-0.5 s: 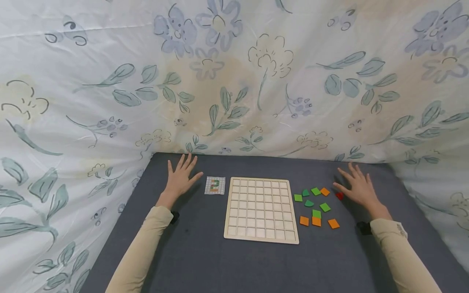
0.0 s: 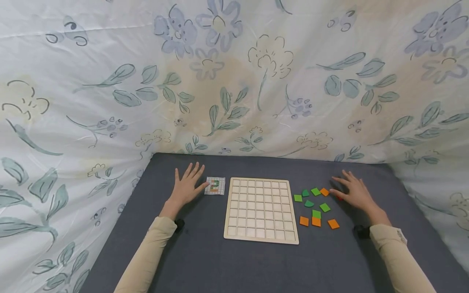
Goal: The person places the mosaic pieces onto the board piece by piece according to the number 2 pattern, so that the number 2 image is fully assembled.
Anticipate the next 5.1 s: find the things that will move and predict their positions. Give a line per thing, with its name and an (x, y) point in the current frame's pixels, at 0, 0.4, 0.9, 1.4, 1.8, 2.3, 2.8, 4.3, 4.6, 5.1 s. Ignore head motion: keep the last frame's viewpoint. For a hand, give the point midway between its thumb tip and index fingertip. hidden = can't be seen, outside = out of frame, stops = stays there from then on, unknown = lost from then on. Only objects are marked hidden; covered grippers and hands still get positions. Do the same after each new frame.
orange square tile: (325, 192) (325, 192) (325, 192) (325, 192) (324, 192) (327, 190) (321, 185) (284, 183) (279, 183) (271, 184)
left hand: (207, 175) (215, 184) (224, 195) unknown
right hand: (335, 185) (331, 190) (329, 194) (328, 195) (328, 194) (331, 192) (326, 187) (287, 183) (281, 184) (273, 185)

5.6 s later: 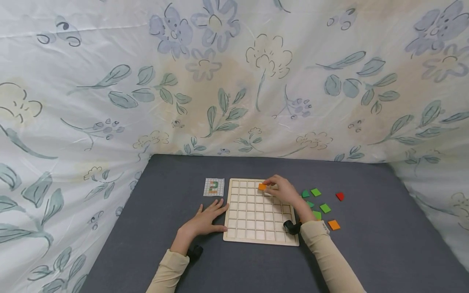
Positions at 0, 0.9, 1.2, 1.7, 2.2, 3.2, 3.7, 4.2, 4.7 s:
orange square tile: (262, 187) (254, 189) (252, 191) stops
right hand: (265, 189) (256, 190) (254, 192) (253, 192) (253, 192) (263, 189) (271, 189) (280, 189) (289, 191)

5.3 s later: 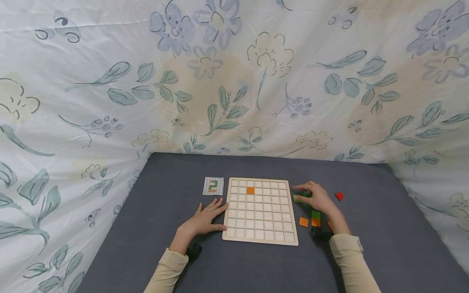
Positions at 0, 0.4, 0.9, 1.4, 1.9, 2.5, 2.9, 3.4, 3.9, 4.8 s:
light green square tile: (296, 199) (296, 199) (298, 198) (296, 196) (289, 193) (280, 191) (274, 189) (265, 189) (260, 190) (258, 190)
right hand: (297, 194) (299, 198) (300, 200) (299, 198) (292, 194) (282, 192) (276, 191) (267, 190) (262, 191) (262, 191)

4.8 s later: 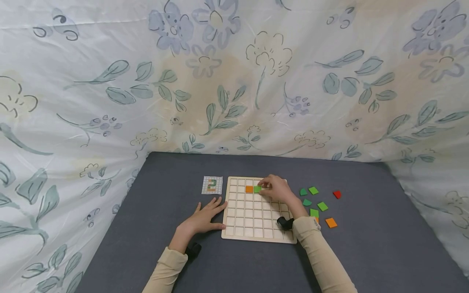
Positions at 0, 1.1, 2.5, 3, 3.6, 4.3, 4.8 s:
dark green quarter-circle tile: (303, 192) (303, 192) (303, 192) (303, 192) (299, 190) (289, 187) (280, 186)
right hand: (260, 190) (282, 188) (306, 192) (306, 192) (303, 191) (294, 189) (283, 189)

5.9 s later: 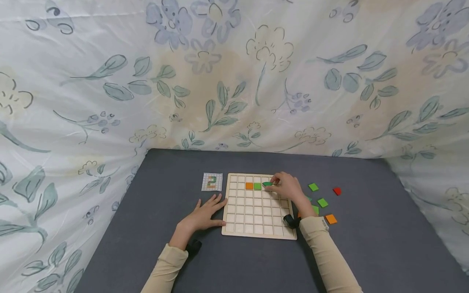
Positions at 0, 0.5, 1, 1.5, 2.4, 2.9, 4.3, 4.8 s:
right hand: (270, 188) (269, 188) (268, 187) (267, 187) (266, 188) (270, 187) (296, 186) (305, 186)

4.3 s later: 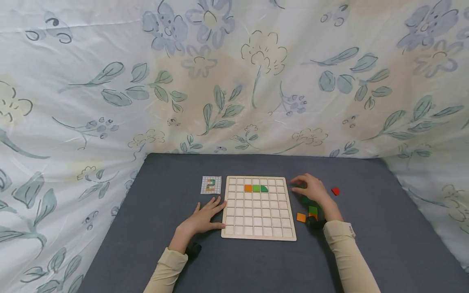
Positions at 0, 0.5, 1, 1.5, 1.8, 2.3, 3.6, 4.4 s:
light green square tile: (311, 188) (311, 188) (311, 188) (313, 189) (313, 189) (306, 187) (272, 190) (266, 193)
right hand: (294, 187) (303, 187) (311, 188) (316, 190) (316, 190) (309, 188) (275, 191) (268, 195)

